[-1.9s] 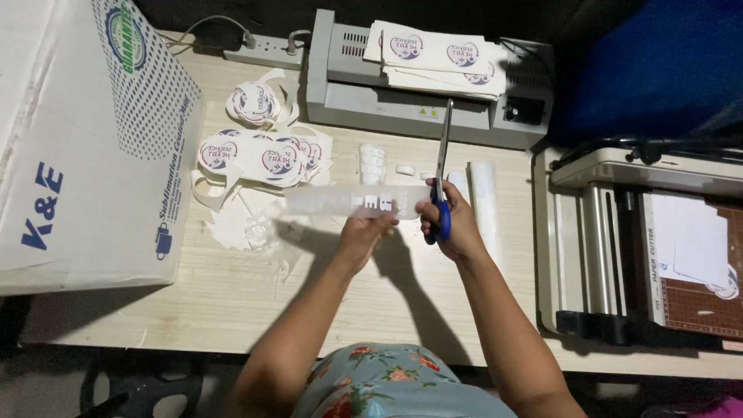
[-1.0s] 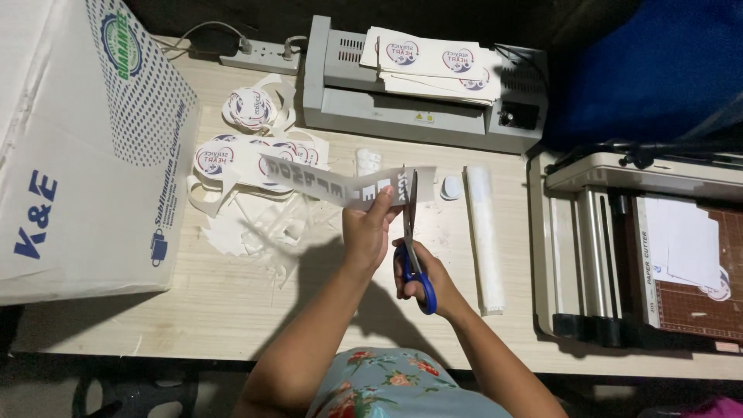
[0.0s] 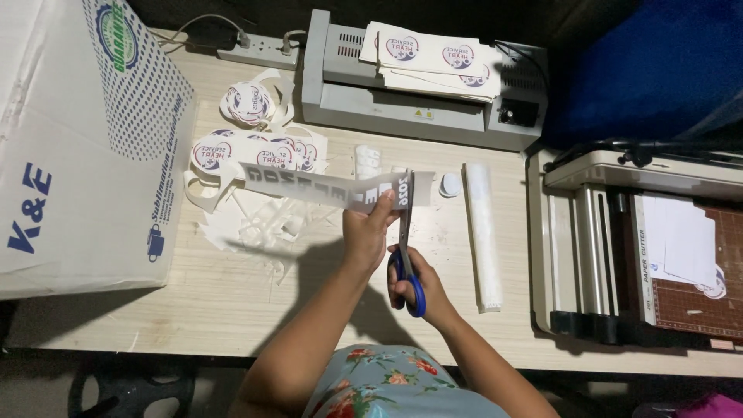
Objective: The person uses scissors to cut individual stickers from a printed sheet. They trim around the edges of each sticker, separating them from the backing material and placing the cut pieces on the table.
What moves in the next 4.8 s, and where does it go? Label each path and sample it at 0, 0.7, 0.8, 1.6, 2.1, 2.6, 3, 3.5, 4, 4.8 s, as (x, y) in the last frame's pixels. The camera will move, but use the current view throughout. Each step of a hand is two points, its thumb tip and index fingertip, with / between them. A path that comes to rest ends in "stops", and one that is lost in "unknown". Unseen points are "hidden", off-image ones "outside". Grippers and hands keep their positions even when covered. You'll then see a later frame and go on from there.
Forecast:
blue-handled scissors: (404, 244) (397, 250) (397, 256) (445, 185) (407, 236) (407, 232) (406, 236) (409, 236) (411, 237) (405, 254)
translucent strip lettered COMPLETER: (337, 192) (346, 199) (349, 206) (366, 201) (346, 168) (356, 170) (351, 176) (359, 180) (359, 189) (350, 219)
left hand: (390, 195)/(394, 189) (388, 206)/(391, 206) (387, 212)/(389, 216) (393, 208)/(395, 205) (388, 173)/(392, 168) (390, 179)/(395, 176) (390, 184)/(395, 181) (393, 189)/(399, 187) (395, 199)/(397, 196) (374, 218)/(379, 222)
right hand: (395, 287)/(387, 250) (391, 272)/(386, 260) (399, 264)/(383, 265) (414, 214)/(423, 188) (396, 280)/(391, 224) (396, 273)/(391, 233) (396, 275)/(390, 242) (404, 278)/(393, 239) (403, 276)/(395, 241) (391, 272)/(392, 261)

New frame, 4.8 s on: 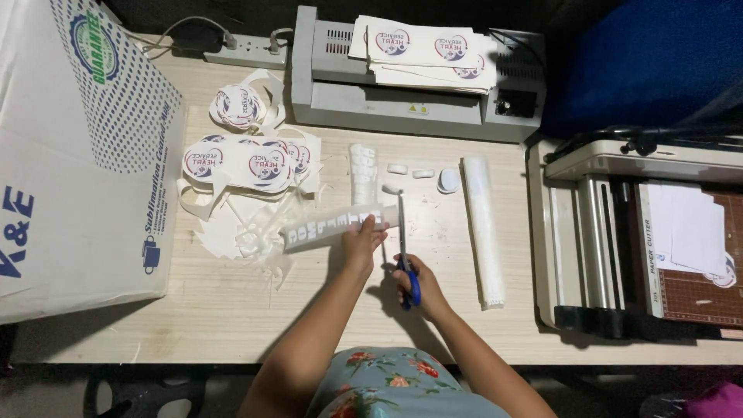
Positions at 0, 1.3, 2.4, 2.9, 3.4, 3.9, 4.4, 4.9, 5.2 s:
blue-handled scissors: (404, 253) (424, 183) (419, 186) (389, 239) (392, 241) (406, 237) (432, 184) (446, 191) (407, 248)
small 2026 sticker piece: (392, 189) (392, 189) (375, 200) (369, 194) (371, 193) (357, 193) (395, 217) (392, 207) (385, 197)
left hand: (372, 217)/(378, 220) (387, 214)/(390, 205) (382, 201)/(382, 205) (376, 190)/(379, 189) (378, 190)/(382, 194) (366, 186)/(363, 186) (395, 224)/(396, 227) (404, 208)/(406, 208) (392, 196)/(395, 195)
right hand: (390, 272)/(391, 260) (415, 202)/(423, 186) (397, 216)/(407, 191) (385, 288)/(376, 235) (379, 282)/(379, 247) (394, 276)/(390, 242) (404, 216)/(416, 185) (417, 221)/(427, 193) (400, 294)/(392, 244)

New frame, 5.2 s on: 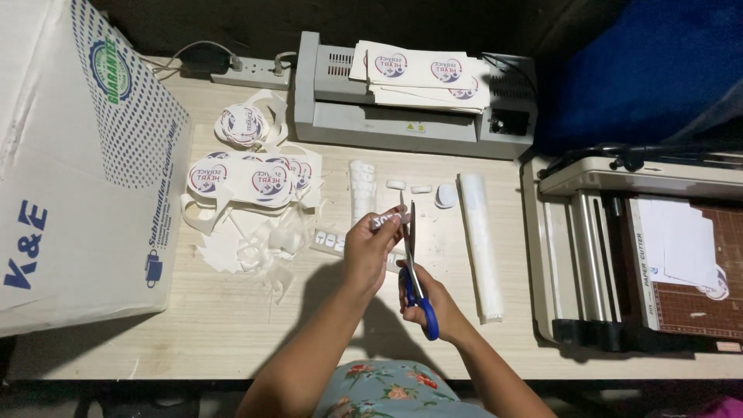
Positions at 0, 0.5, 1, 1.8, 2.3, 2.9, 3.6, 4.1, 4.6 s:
blue-handled scissors: (411, 269) (405, 265) (404, 261) (447, 203) (456, 202) (413, 217) (414, 222) (416, 227) (393, 262)
translucent strip lettered COMPLETER: (349, 248) (349, 248) (349, 248) (349, 248) (349, 248) (349, 248) (372, 225) (363, 196) (355, 170)
small 2026 sticker piece: (388, 218) (384, 220) (382, 224) (410, 223) (396, 178) stops
left hand: (395, 218)/(398, 216) (393, 218)/(396, 221) (389, 223)/(394, 222) (398, 225)/(405, 209) (392, 174)/(394, 173) (392, 172)/(392, 166) (371, 261)/(361, 246) (382, 216)/(374, 185) (375, 215)/(374, 171)
right hand: (405, 317)/(395, 265) (392, 306)/(390, 271) (393, 297)/(389, 272) (424, 215)/(429, 205) (432, 213)/(442, 206) (412, 237)/(419, 216) (400, 250)/(403, 231) (398, 254)/(405, 230) (395, 305)/(383, 271)

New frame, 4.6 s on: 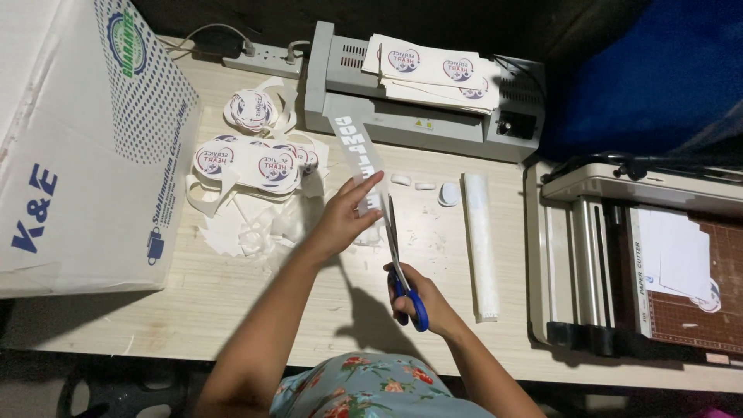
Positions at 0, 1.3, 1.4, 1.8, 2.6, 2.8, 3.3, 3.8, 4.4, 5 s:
blue-handled scissors: (396, 262) (401, 262) (403, 259) (405, 259) (415, 249) stops
translucent strip lettered COMPLETER: (363, 170) (374, 172) (377, 171) (389, 175) (402, 198) (406, 202) (404, 205) stops
left hand: (381, 215)/(384, 171) (393, 225)/(394, 178) (395, 232)/(398, 180) (398, 237)/(397, 180) (404, 260)/(409, 205) (405, 264)/(412, 209) (404, 227)/(408, 196) (402, 210)/(410, 194) stops
right hand: (397, 304)/(384, 271) (391, 295)/(390, 274) (396, 294)/(389, 271) (391, 293)/(392, 271) (400, 275)/(397, 260) (402, 272)/(399, 257) (405, 274)/(404, 255) (406, 289)/(400, 260) (396, 283)/(399, 256) (403, 288)/(400, 253)

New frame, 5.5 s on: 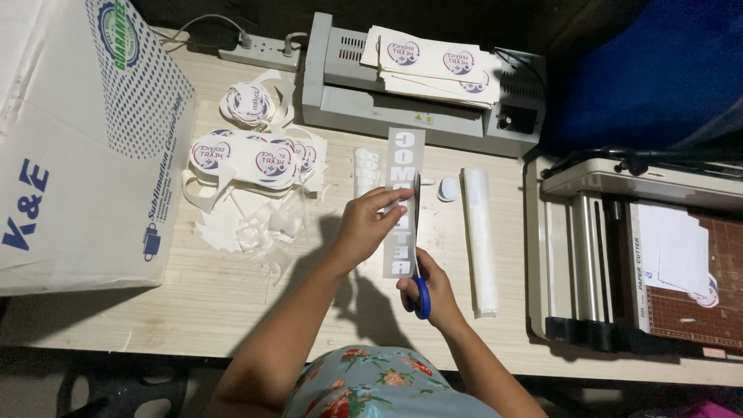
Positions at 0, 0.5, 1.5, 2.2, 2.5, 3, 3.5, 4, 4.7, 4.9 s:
blue-handled scissors: (417, 246) (416, 244) (376, 238) (323, 246) (344, 205) (413, 181) (422, 208) (397, 239) (377, 253) (378, 253)
translucent strip lettered COMPLETER: (403, 203) (405, 209) (357, 225) (307, 253) (302, 256) (326, 180) (374, 162) (369, 137) stops
left hand: (404, 210)/(412, 192) (404, 218)/(412, 201) (357, 237)/(367, 224) (310, 254)/(318, 239) (301, 254)/(312, 249) (341, 221)/(342, 204) (371, 207)/(361, 220) (369, 184)/(360, 199) (362, 179)/(352, 189) (363, 178)/(353, 189)
right hand: (397, 281)/(399, 250) (402, 279)/(398, 248) (372, 277)/(367, 252) (317, 270)/(315, 255) (340, 222)/(330, 218) (384, 197)/(386, 193) (390, 236)/(401, 209) (380, 276)/(386, 234) (381, 297)/(364, 258) (383, 296)/(364, 258)

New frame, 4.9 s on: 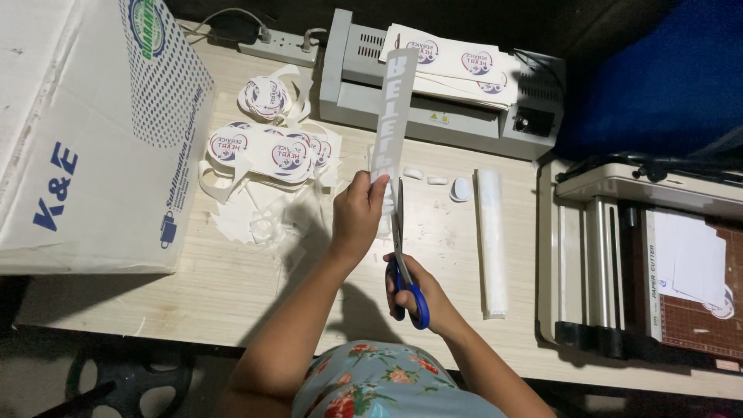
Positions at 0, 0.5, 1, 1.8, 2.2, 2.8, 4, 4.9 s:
blue-handled scissors: (398, 253) (399, 252) (401, 250) (408, 244) (409, 242) (417, 244) stops
translucent strip lettered COMPLETER: (392, 134) (392, 129) (396, 135) (396, 168) (398, 167) (410, 166) (404, 192) (402, 193)
left hand: (386, 178)/(375, 189) (383, 174)/(374, 186) (388, 179)/(376, 199) (398, 206)/(380, 227) (394, 209)/(378, 224) (394, 170)/(403, 190) (407, 190)/(395, 206) (407, 190)/(394, 208)
right hand: (404, 296)/(382, 258) (391, 289)/(385, 261) (398, 289)/(386, 258) (395, 276)/(393, 253) (398, 275)/(396, 251) (401, 277)/(403, 252) (398, 273)/(400, 249) (400, 274)/(398, 248)

